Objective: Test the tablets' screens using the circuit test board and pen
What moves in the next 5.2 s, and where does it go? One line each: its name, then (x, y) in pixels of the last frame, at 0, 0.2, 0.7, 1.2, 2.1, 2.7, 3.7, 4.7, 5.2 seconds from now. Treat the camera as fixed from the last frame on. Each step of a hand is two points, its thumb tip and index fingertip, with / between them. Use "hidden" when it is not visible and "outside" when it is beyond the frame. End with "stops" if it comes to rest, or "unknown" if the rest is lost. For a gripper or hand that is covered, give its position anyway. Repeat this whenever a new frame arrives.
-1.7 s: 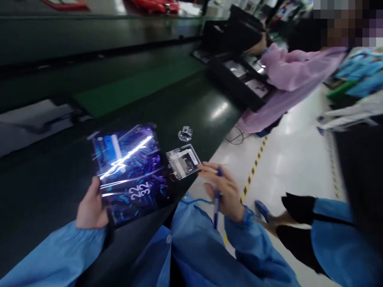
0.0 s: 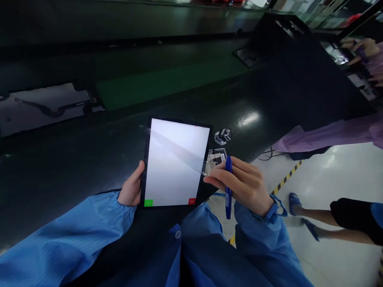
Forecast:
blue marker pen: (229, 187) (237, 190) (245, 194) (197, 162) (193, 164) (203, 158) (205, 160) (197, 163) (206, 164)
left hand: (146, 160)/(161, 160) (144, 159)/(158, 157) (145, 161)/(160, 161) (147, 162)/(159, 165) (146, 161)/(159, 164) (147, 165)/(157, 168) (148, 161)/(160, 165) (147, 165)/(158, 170) (147, 165)/(157, 171)
right hand: (204, 180)/(210, 176) (213, 182)/(217, 178) (217, 182)/(222, 188) (175, 162)/(179, 156) (175, 157)/(176, 154) (182, 157)/(187, 150) (186, 158)/(189, 152) (185, 159)/(186, 161) (192, 158)/(190, 157)

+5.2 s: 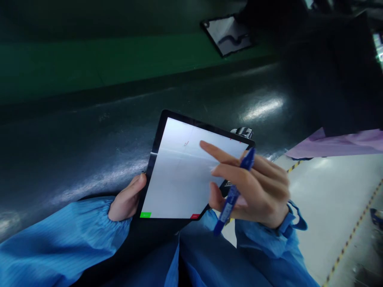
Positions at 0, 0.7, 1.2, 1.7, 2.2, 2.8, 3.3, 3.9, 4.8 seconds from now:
tablet screen panel: (190, 169) (180, 168) (146, 171) (122, 165) (136, 164) (137, 162) (132, 168) (136, 169) (114, 182)
blue marker pen: (235, 191) (316, 190) (235, 186) (212, 196) (157, 203) (193, 144) (193, 152) (133, 148) (221, 201)
circuit test board: (225, 176) (225, 176) (229, 171) (190, 202) (190, 202) (190, 202) (190, 202) (190, 202) (203, 175)
left hand: (148, 169)/(159, 174) (146, 161)/(161, 161) (102, 178)/(118, 165) (58, 185)/(86, 167) (74, 184)/(106, 164) (74, 184)/(105, 168) (79, 182)/(106, 167) (82, 182)/(119, 172) (70, 188)/(87, 171)
right hand: (213, 177)/(211, 175) (307, 150)/(286, 144) (214, 182)/(247, 153) (175, 203)/(199, 156) (141, 208)/(131, 201) (168, 128)/(180, 137) (158, 135)/(171, 153) unknown

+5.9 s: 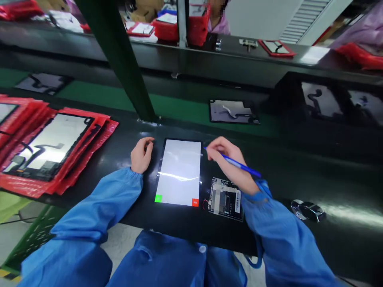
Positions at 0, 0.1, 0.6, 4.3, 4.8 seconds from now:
blue marker pen: (235, 163) (215, 142) (188, 140) outside (223, 210)
left hand: (151, 144)/(154, 140) (153, 144)/(156, 138) (156, 146)/(161, 141) (162, 152)/(163, 144) (157, 149)/(164, 155)
right hand: (209, 148)/(211, 152) (191, 134)/(196, 141) (177, 140)/(182, 141) outside (215, 196)/(209, 181)

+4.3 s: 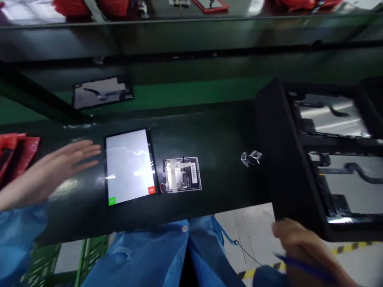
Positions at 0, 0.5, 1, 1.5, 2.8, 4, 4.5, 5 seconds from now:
tablet screen panel: (130, 167) (133, 165) (132, 155) (133, 155) (150, 163) stops
blue marker pen: (305, 267) (180, 187) (188, 175) (188, 175) (159, 184) (178, 157) (160, 201) (188, 135)
circuit test board: (182, 175) (179, 174) (180, 173) (182, 174) (200, 169) stops
left hand: (87, 152)/(93, 143) (96, 151)/(110, 154) (89, 151)/(99, 148) (83, 157)/(94, 154) (113, 161)/(122, 157) (120, 159)/(127, 159) stops
right hand: (334, 264)/(280, 247) (171, 176)/(162, 164) (182, 169)/(180, 151) (182, 168)/(181, 152) (152, 181)/(148, 170) (166, 153)/(173, 130) (148, 200)/(143, 197) (173, 128)/(176, 121)

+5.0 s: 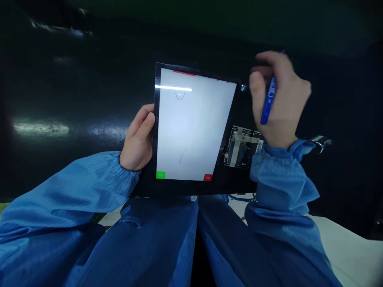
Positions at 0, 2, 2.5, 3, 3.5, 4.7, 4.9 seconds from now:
tablet screen panel: (193, 125) (197, 129) (200, 128) (202, 125) (201, 124) (197, 120) (198, 120)
blue marker pen: (271, 92) (279, 173) (214, 209) hidden hidden (207, 132) (208, 135)
right hand: (255, 73)/(252, 63) (232, 154)/(227, 165) (201, 215)/(203, 221) unknown

